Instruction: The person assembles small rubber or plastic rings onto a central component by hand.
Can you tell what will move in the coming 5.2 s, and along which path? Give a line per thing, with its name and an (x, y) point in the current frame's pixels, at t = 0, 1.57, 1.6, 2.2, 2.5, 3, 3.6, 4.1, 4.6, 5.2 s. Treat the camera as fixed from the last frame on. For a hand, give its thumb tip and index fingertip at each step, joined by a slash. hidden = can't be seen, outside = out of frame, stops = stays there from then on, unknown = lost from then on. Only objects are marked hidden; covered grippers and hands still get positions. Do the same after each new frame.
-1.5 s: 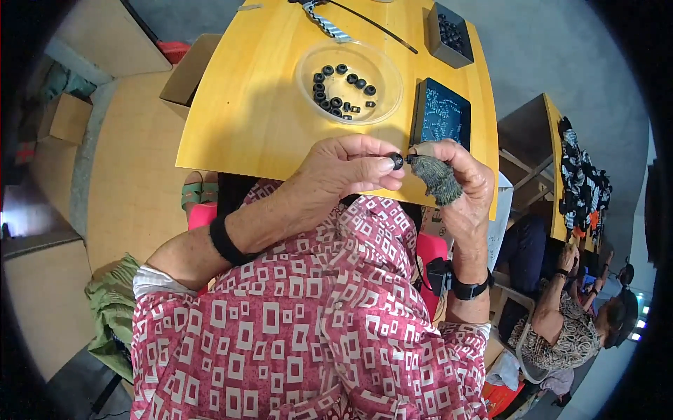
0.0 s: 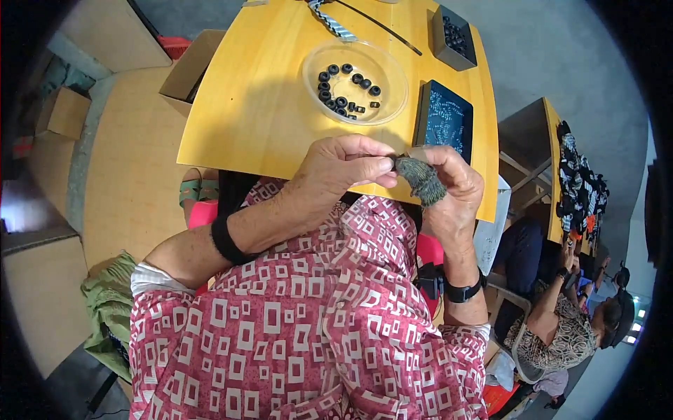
left hand: (384, 162)/(392, 154) (386, 175)/(391, 166) (386, 175)/(391, 165) (379, 165)/(384, 160) (381, 164)/(388, 155) (386, 165)/(389, 160) (379, 173)/(384, 164) (383, 171)/(385, 145) (387, 163)/(392, 152) (385, 166)/(386, 168)
right hand: (407, 171)/(413, 162) (399, 191)/(414, 176) (399, 191)/(414, 176) (387, 185)/(401, 170) (382, 177)/(399, 160) (380, 176)/(401, 161) (400, 181)/(406, 168) (385, 185)/(401, 171) (382, 177)/(405, 163) (379, 184)/(400, 164)

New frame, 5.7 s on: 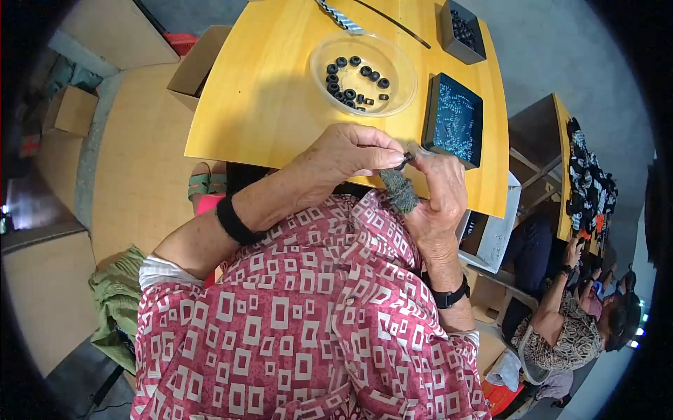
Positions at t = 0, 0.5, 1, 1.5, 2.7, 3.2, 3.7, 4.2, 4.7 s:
black plastic ring: (401, 163) (403, 165) (401, 163) (383, 162) (427, 161) (300, 59) (172, 4) hidden hidden
left hand: (396, 157)/(399, 158) (398, 157)/(401, 156) (398, 137)/(401, 147) (413, 102)/(440, 145) (407, 135)/(418, 148) (385, 155)/(394, 134) (159, 5)/outside (187, 21)/(201, 15) (335, 134)/(352, 132)
right hand: (398, 173)/(415, 155) (406, 176)/(417, 164) (415, 181)/(415, 159) (375, 168)/(393, 160) (416, 169)/(434, 151) (390, 172)/(399, 142) (396, 169)/(394, 141) (409, 166)/(405, 142) (415, 95)/(406, 78)

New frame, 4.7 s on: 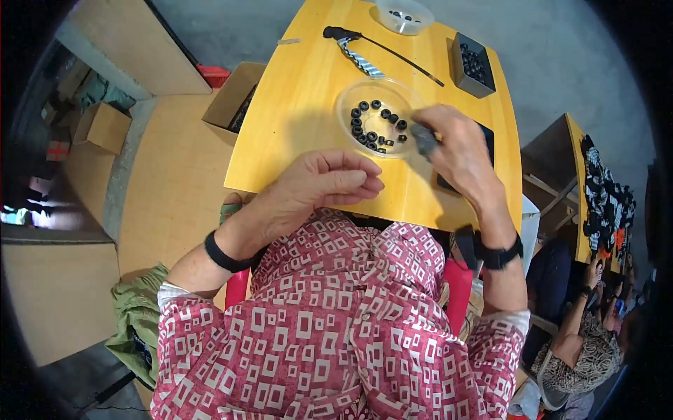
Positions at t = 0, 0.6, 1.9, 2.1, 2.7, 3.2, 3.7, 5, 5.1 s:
black plastic ring: hidden hidden (374, 144) (359, 129) (359, 132) (367, 142) (378, 148) (427, 190) (426, 190)
left hand: (361, 173)/(375, 171) (346, 140)/(360, 140) (369, 150)/(373, 132) (356, 137)/(358, 120) (356, 135)/(360, 122) (363, 143)/(369, 131) (373, 147)/(379, 136) (422, 193)/(427, 181) (421, 193)/(426, 182)
right hand: (430, 135)/(422, 120) (402, 121)/(393, 106) (387, 157)/(390, 143) (435, 121)/(428, 106) (414, 124)/(401, 116) (476, 163)/(465, 151) (472, 164)/(474, 157) (442, 211)/(450, 193) (439, 211)/(446, 194)

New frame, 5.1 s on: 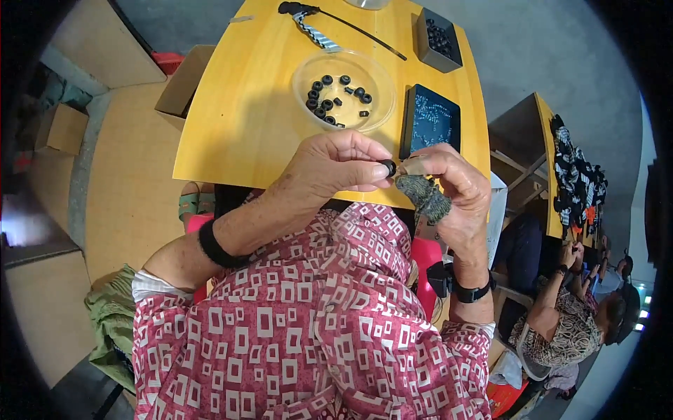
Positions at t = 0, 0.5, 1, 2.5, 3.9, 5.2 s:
black plastic ring: (387, 168) (386, 170) (374, 180) (347, 152) (362, 180) (366, 177)
small black plastic insert: hidden hidden hidden (374, 113) (373, 176) (390, 172)
left hand: (381, 171)/(386, 159) (379, 171)/(384, 163) (366, 181)/(371, 172) (335, 151)/(341, 144) (352, 178)/(366, 168) (357, 176)/(369, 168)
right hand: (402, 190)/(410, 171) (409, 190)/(419, 172) (390, 208)/(392, 189) (379, 118)/(373, 104) (371, 193)/(379, 170) (399, 177)/(395, 164)

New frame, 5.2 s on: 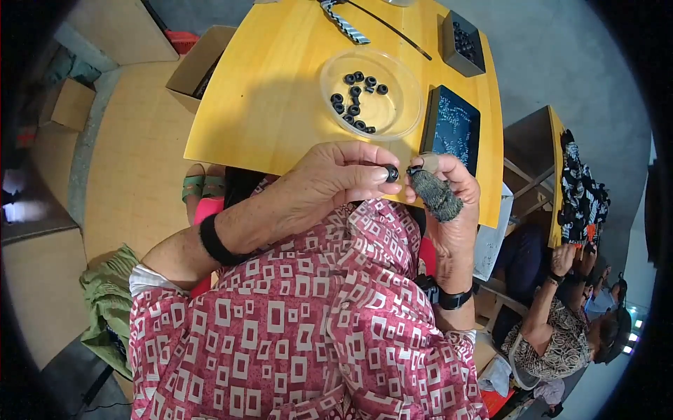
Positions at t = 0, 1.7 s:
right hand: (422, 177)/(419, 163) (406, 197)/(418, 177)

